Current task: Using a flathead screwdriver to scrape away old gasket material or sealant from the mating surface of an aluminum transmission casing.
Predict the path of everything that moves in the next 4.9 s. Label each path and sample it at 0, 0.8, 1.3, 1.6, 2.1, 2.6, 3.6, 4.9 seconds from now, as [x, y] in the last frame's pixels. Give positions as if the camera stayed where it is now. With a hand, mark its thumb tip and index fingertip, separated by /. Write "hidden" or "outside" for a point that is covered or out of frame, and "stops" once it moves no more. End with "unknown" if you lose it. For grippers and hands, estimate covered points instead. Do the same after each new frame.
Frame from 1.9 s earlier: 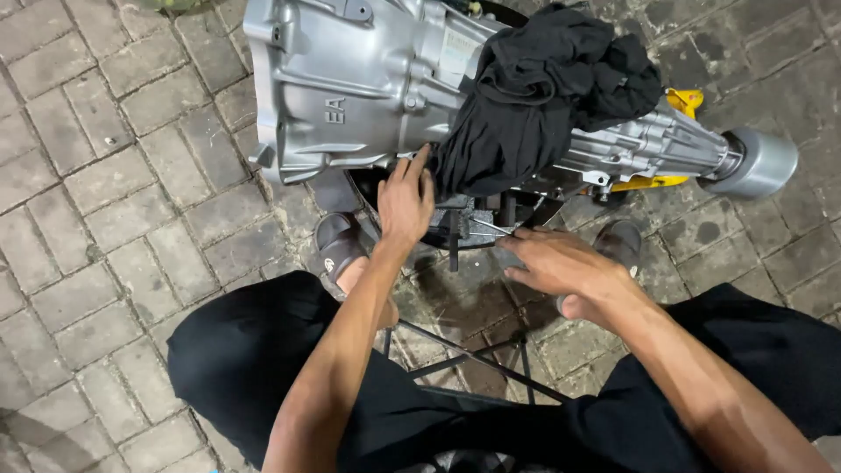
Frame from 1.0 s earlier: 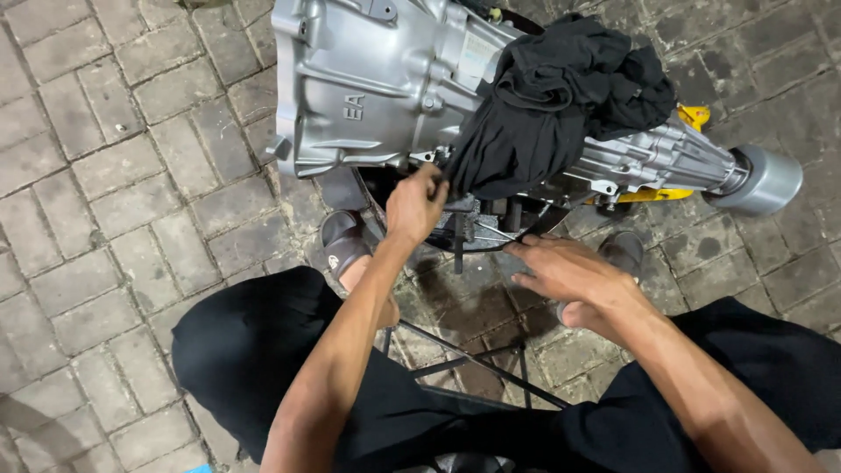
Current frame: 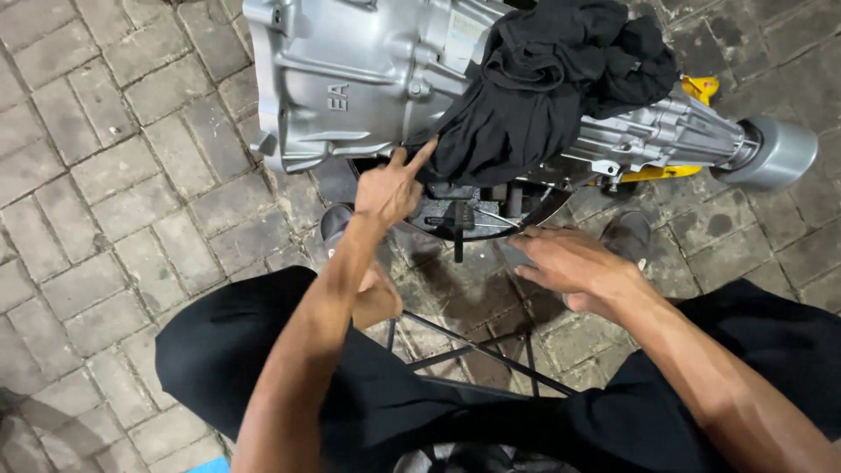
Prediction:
left hand: [414, 187]/[437, 145] [420, 158]/[434, 145] [416, 158]/[432, 139] [414, 158]/[429, 138] [411, 169]/[433, 136] [455, 218]/[465, 169] [440, 327]/[448, 283] [456, 352]/[464, 324]
right hand: [518, 273]/[514, 246] [530, 284]/[524, 253] [537, 291]/[534, 260] [532, 291]/[527, 261] [539, 287]/[532, 256] [531, 285]/[528, 252] [453, 156]/[450, 147] [453, 167]/[444, 139]

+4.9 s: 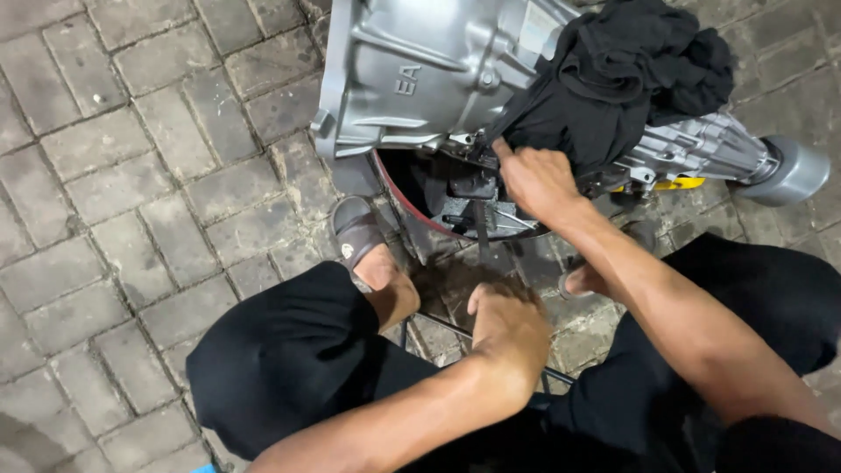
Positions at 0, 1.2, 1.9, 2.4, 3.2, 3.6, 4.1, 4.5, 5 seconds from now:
black cloth rag: [611, 85] [613, 81] [614, 85] [631, 69] [623, 72] [627, 72] [641, 82] [634, 94] [634, 94]
black-handled flathead screwdriver: [473, 222] [473, 222] [473, 222] [473, 222] [473, 222] [473, 222] [473, 222] [473, 222] [489, 230]
left hand: [526, 359]/[526, 330] [524, 333]/[529, 291] [520, 330]/[527, 291] [508, 323]/[519, 286] [509, 322]/[515, 288] [512, 317]/[517, 290] [518, 311]/[520, 294] [512, 302]/[506, 312] [426, 175]/[400, 193]
right hand: [512, 167]/[500, 138] [516, 162]/[510, 139] [501, 161]/[502, 144] [482, 134]/[510, 134] [480, 105]/[508, 117] [517, 125]/[511, 111] [554, 170]/[549, 167] [559, 220]/[549, 227] [490, 224]/[492, 231]

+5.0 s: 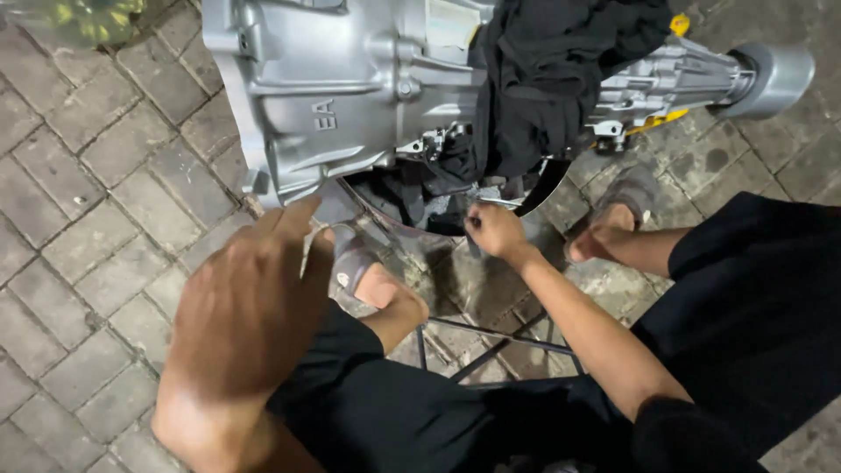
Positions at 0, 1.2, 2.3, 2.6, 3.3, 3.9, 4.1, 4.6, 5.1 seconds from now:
black-handled flathead screwdriver: [476, 221] [489, 206] [475, 163] [467, 160] [463, 163] [470, 160] [484, 154] [477, 209] [443, 209]
left hand: [325, 233]/[313, 252] [366, 225]/[347, 179] [318, 253]/[297, 213] [313, 249]/[312, 249] [322, 253]/[317, 268] [317, 250]/[332, 261] [317, 255]/[335, 252] [435, 225]/[425, 227] [429, 149]/[426, 146]
right hand: [466, 220]/[472, 226] [490, 215]/[495, 210] [534, 191]/[467, 156] [501, 189]/[461, 154] [507, 196]/[463, 160] [526, 197]/[478, 155] [529, 192]/[481, 149] [475, 222]/[469, 219] [441, 213]/[434, 212]

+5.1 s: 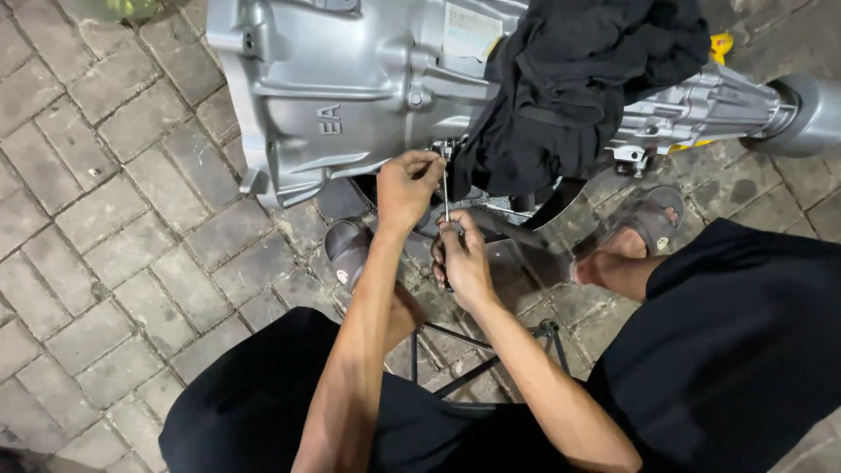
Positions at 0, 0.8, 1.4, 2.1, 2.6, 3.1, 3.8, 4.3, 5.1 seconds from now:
black-handled flathead screwdriver: [447, 221] [434, 222] [427, 222] [427, 223] [430, 224] [429, 223] [430, 222] [424, 209] [428, 229]
left hand: [438, 159]/[436, 154] [436, 154]/[442, 159] [438, 155]/[443, 160] [440, 156]/[443, 161] [440, 154]/[440, 158] [443, 154]/[444, 159] [444, 154]/[446, 159] [444, 151]/[448, 160] [441, 166]/[446, 178]
right hand: [444, 225]/[437, 224] [436, 215]/[430, 218] [425, 218]/[420, 218] [427, 220]/[418, 220] [434, 218]/[429, 216] [426, 221]/[424, 219] [431, 217]/[423, 212] [425, 214]/[420, 200] [432, 229]/[423, 228]

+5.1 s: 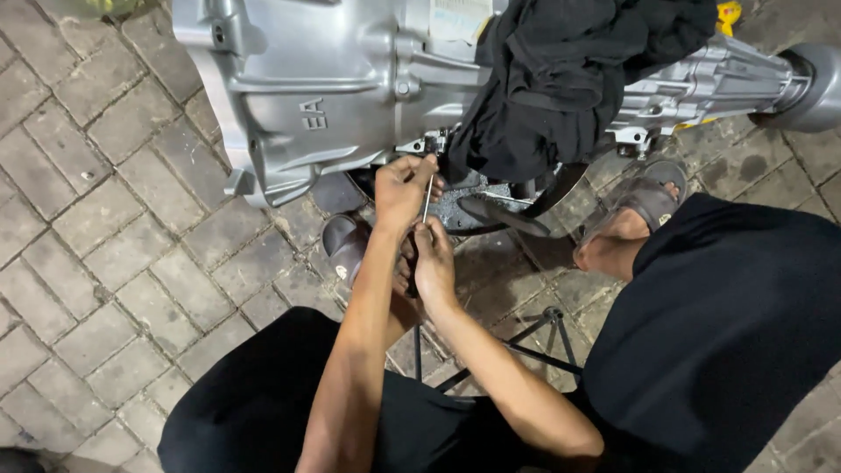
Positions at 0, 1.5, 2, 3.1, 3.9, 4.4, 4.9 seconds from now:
right hand: [427, 224]/[417, 223] [433, 214]/[440, 179] [435, 213]/[439, 178] [427, 212]/[436, 178] [432, 208]/[437, 177] [437, 214]/[441, 186] [438, 213]/[444, 180]

